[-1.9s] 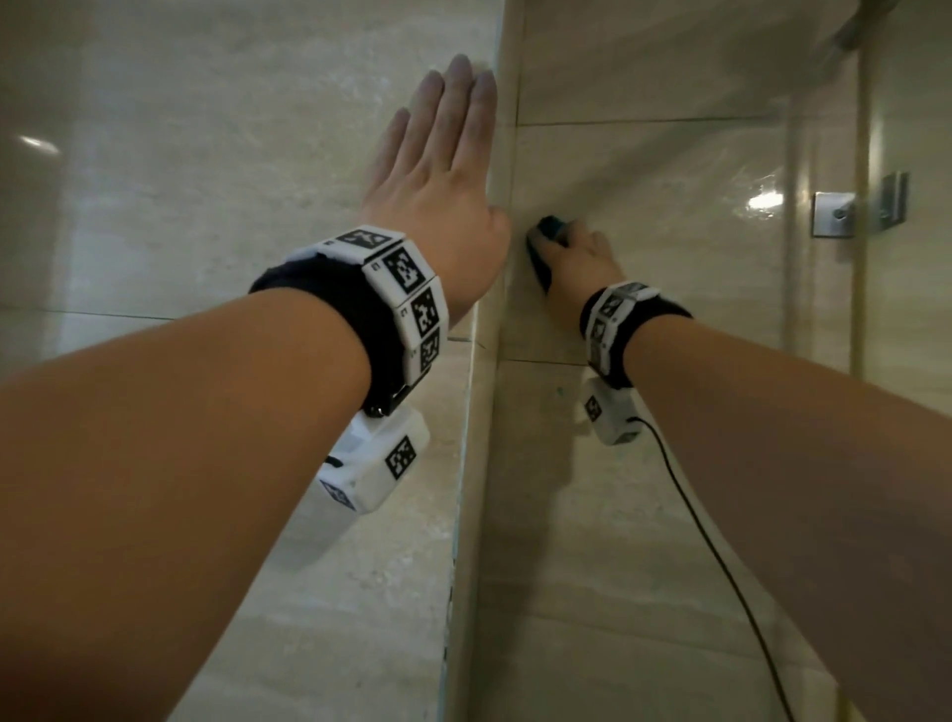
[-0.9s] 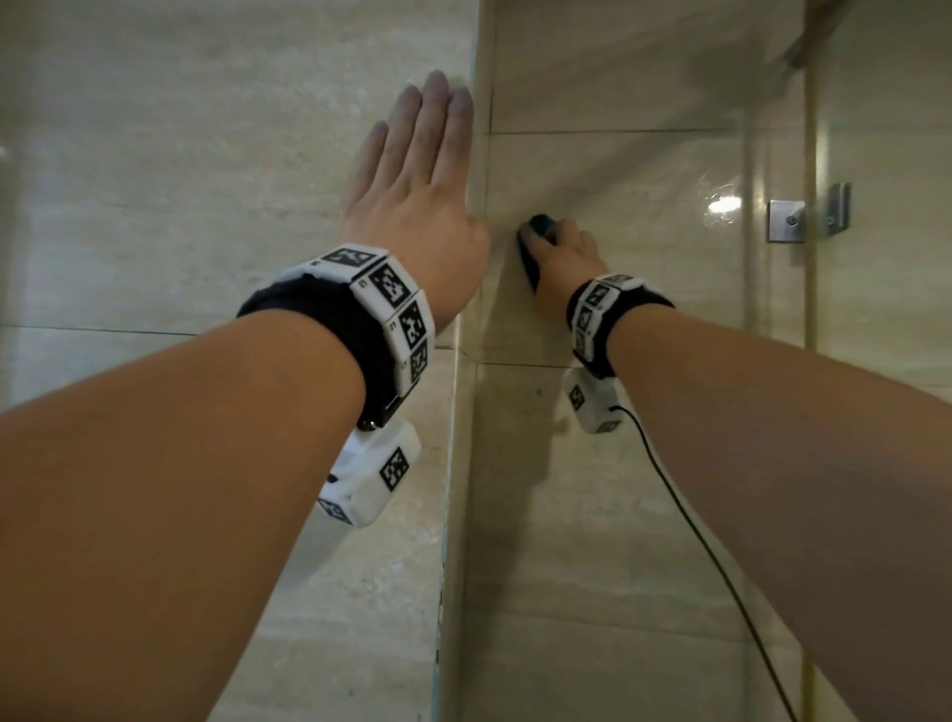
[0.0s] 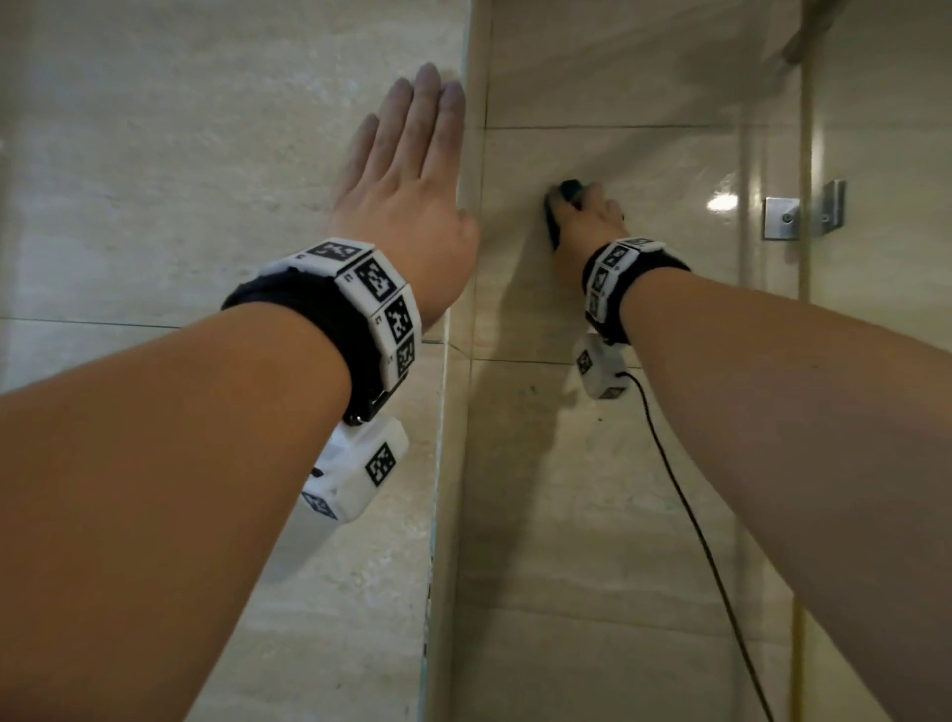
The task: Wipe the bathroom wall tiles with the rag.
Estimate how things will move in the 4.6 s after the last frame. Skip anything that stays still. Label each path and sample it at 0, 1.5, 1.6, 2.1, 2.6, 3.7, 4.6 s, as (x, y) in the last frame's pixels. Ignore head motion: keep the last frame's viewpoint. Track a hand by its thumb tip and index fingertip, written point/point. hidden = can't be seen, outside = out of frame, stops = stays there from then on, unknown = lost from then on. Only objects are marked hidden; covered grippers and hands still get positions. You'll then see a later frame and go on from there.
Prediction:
dark teal rag: (565, 205) (543, 275) (501, 291) (698, 317) (601, 334) (758, 320) (501, 299)
left hand: (450, 199)/(441, 75) (449, 208)/(441, 76) (448, 208)/(441, 78) (448, 208)/(441, 81) (448, 217)/(436, 94) stops
right hand: (573, 239)/(555, 190) (542, 301)/(532, 261) (504, 325)/(493, 273) (695, 352)/(691, 308) (588, 371)/(589, 321) (742, 351)/(767, 300) (509, 331)/(483, 280)

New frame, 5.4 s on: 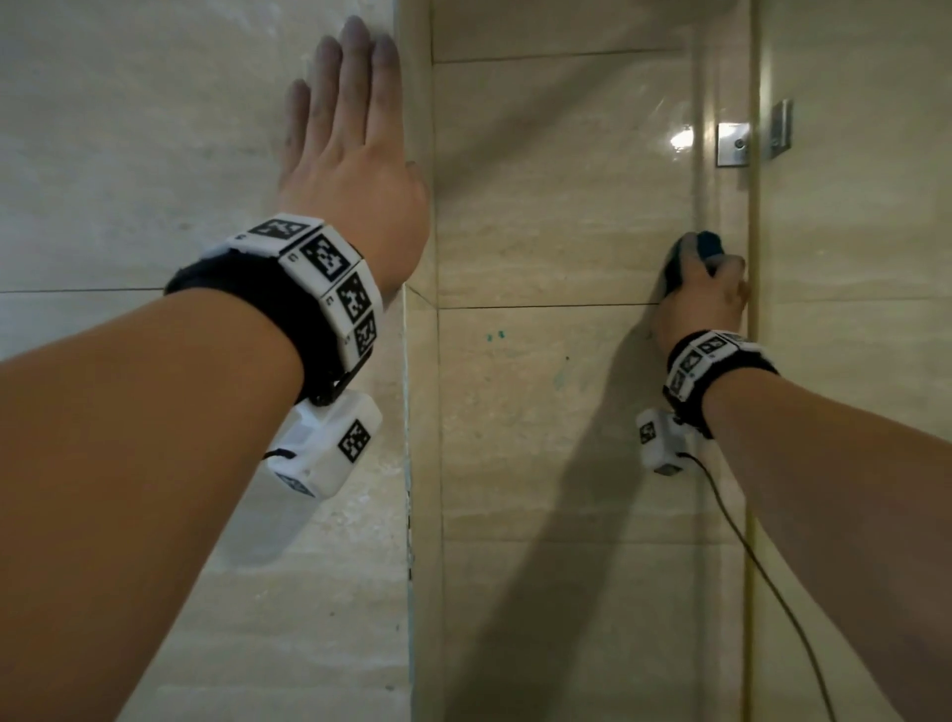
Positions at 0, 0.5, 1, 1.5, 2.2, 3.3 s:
dark teal rag: (696, 256) (481, 308) (588, 325) (595, 323) (661, 336) (578, 378)
left hand: (400, 159)/(369, 35) (398, 173)/(366, 53) (399, 179)/(367, 67) (391, 182)/(375, 78) (396, 183)/(377, 115) unknown
right hand: (687, 294)/(691, 240) (483, 338)/(470, 288) (589, 361)/(581, 319) (582, 359)/(587, 306) (647, 376)/(659, 321) (578, 410)/(572, 365)

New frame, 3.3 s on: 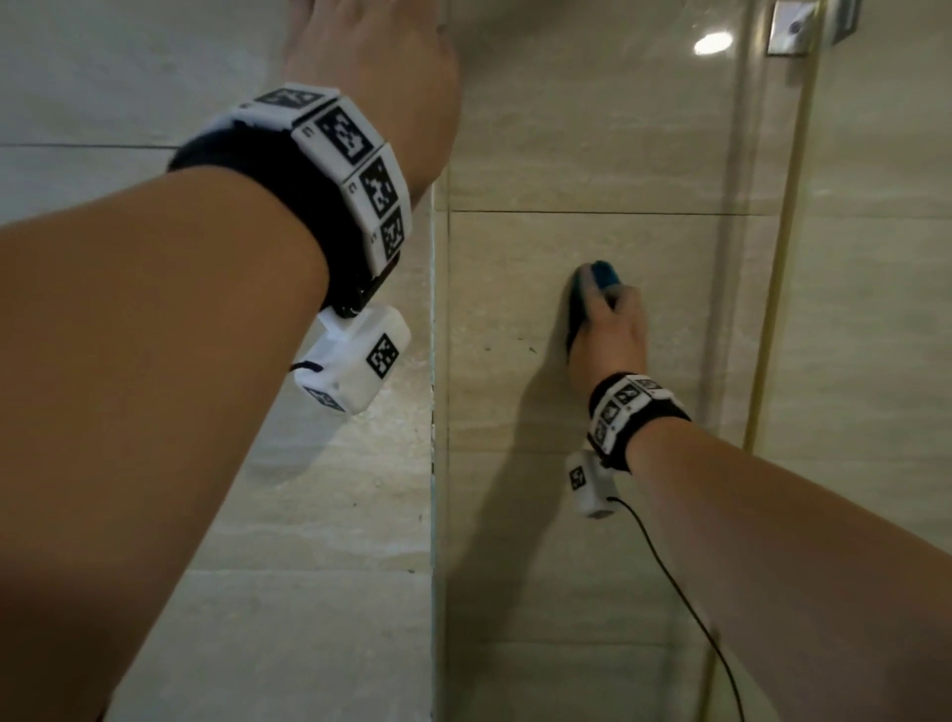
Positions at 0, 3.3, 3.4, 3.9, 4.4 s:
dark teal rag: (593, 292) (569, 436) (559, 432) (577, 339) (644, 314)
right hand: (592, 324)/(588, 278) (583, 411)/(569, 401) (582, 407)/(568, 397) (608, 319)/(606, 310) (701, 285)/(708, 288)

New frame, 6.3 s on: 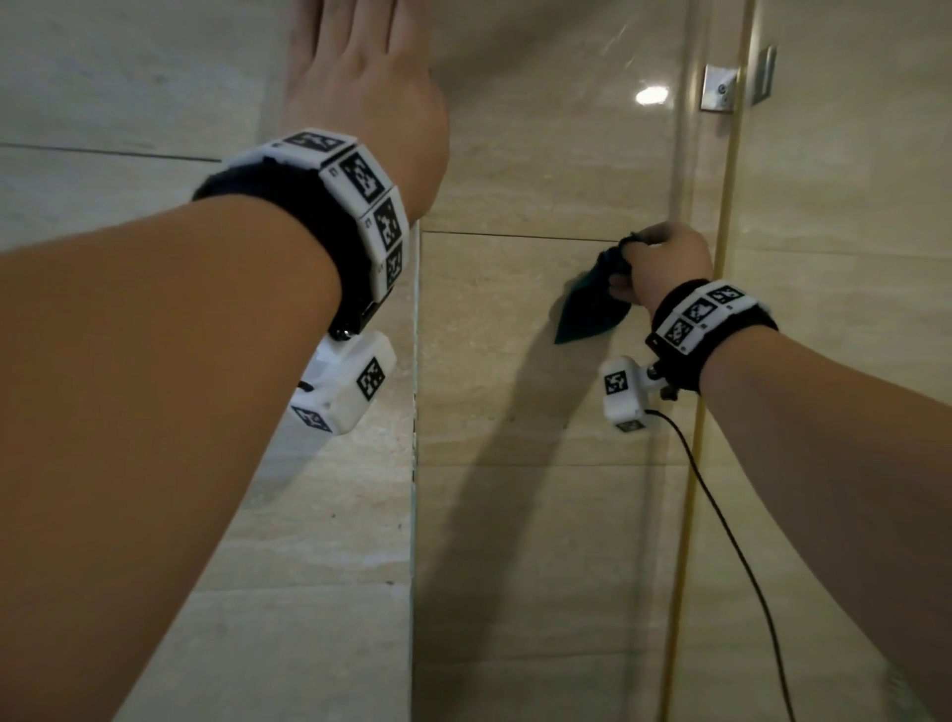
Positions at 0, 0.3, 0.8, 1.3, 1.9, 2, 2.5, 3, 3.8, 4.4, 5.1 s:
dark teal rag: (595, 298) (628, 255) (629, 281) (562, 252) (486, 265) (461, 266) (653, 271) (517, 285) (656, 349) (462, 363) (653, 386)
left hand: (406, 75)/(394, 2) (404, 77)/outside (398, 96)/outside (395, 126)/outside (398, 127)/outside (399, 126)/outside (395, 138)/outside (400, 163)/(400, 23) (418, 238)/(397, 122) (411, 287)/(399, 181) (415, 315)/(389, 222)
right hand: (629, 242)/(632, 239) (605, 271)/(606, 258) (628, 251)/(626, 282) (545, 277)/(550, 245) (473, 293)/(470, 267) (450, 296)/(446, 270) (627, 300)/(628, 268) (514, 324)/(492, 283) (653, 392)/(642, 338) (457, 409)/(433, 364) (651, 429)/(641, 375)

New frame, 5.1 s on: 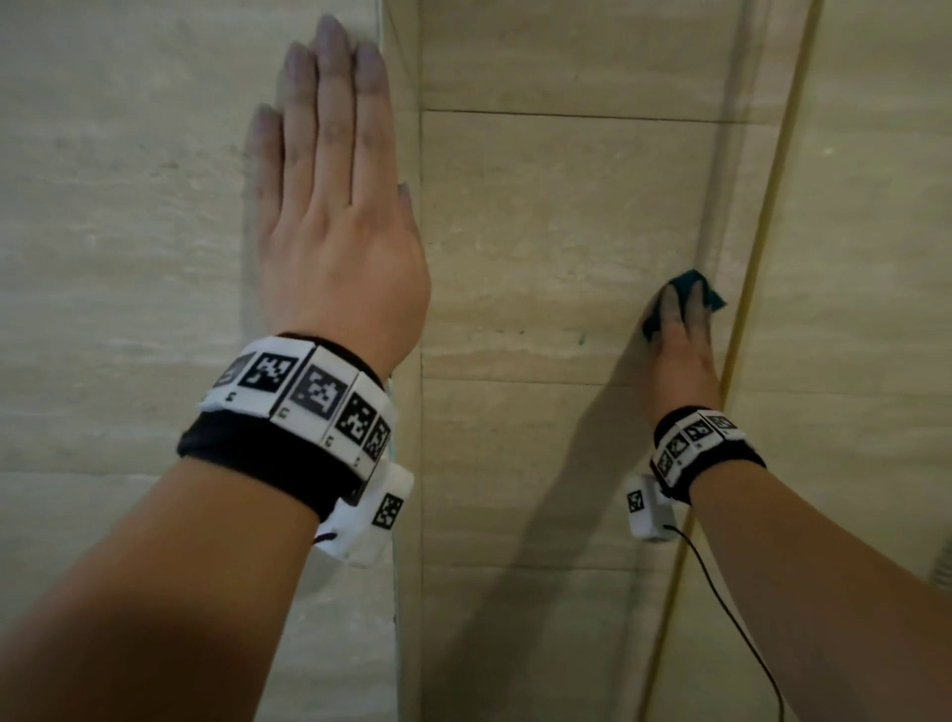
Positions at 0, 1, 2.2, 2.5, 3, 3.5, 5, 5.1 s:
dark teal rag: (684, 299) (558, 331) (690, 353) (701, 305) (701, 333) (500, 204) (493, 193) (447, 250)
left hand: (383, 182)/(338, 46) (376, 191)/(344, 66) (380, 198)/(348, 79) (386, 196)/(347, 82) (391, 198)/(344, 83) (390, 200)/(348, 77) (383, 266)/(347, 146) (385, 266)/(348, 147)
right hand: (677, 348)/(672, 287) (571, 382)/(546, 332) (659, 374)/(691, 334) (670, 321)/(702, 285) (675, 346)/(708, 316) (491, 242)/(474, 200) (479, 249)/(466, 200) (445, 309)/(428, 256)

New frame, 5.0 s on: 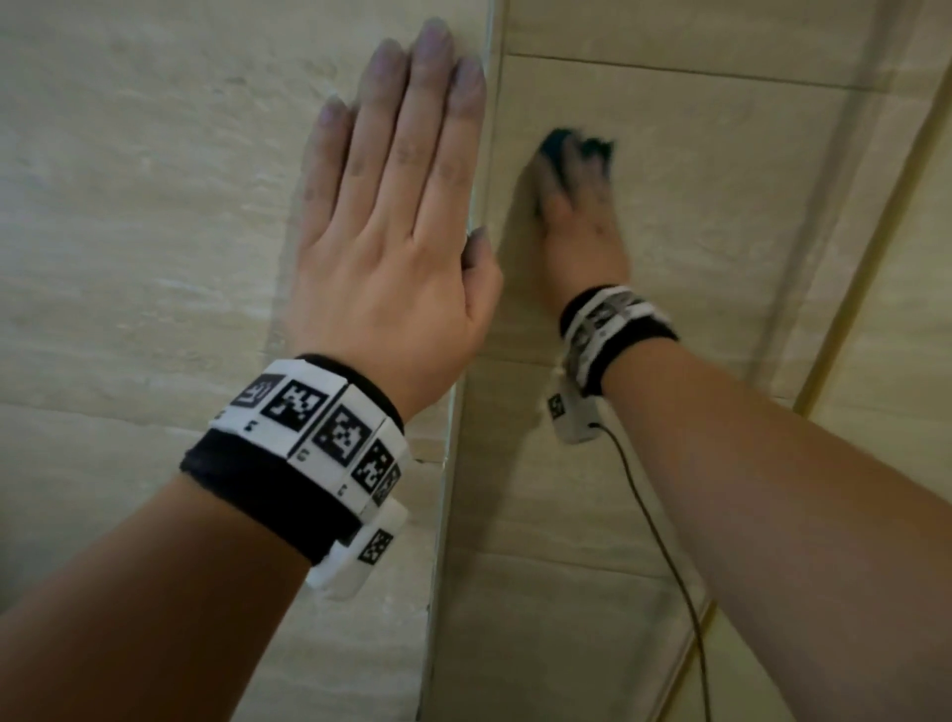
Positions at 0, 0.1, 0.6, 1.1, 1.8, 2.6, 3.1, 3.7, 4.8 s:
dark teal rag: (573, 155) (513, 217) (745, 307) (711, 365) (688, 412) (481, 383) (483, 395) (483, 490) (547, 375)
left hand: (464, 220)/(443, 66) (466, 221)/(444, 67) (467, 248)/(431, 112) (465, 297)/(423, 179) (464, 301)/(419, 183) (443, 362)/(401, 264) (422, 371)/(390, 281) (426, 376)/(392, 285) (424, 379)/(393, 290)
right hand: (548, 218)/(541, 161) (502, 282)/(491, 222) (747, 357)/(730, 287) (762, 342)/(728, 348) (675, 400)/(707, 379) (478, 409)/(477, 366) (480, 412)/(479, 374) (485, 513)/(473, 482) (558, 378)/(571, 348)

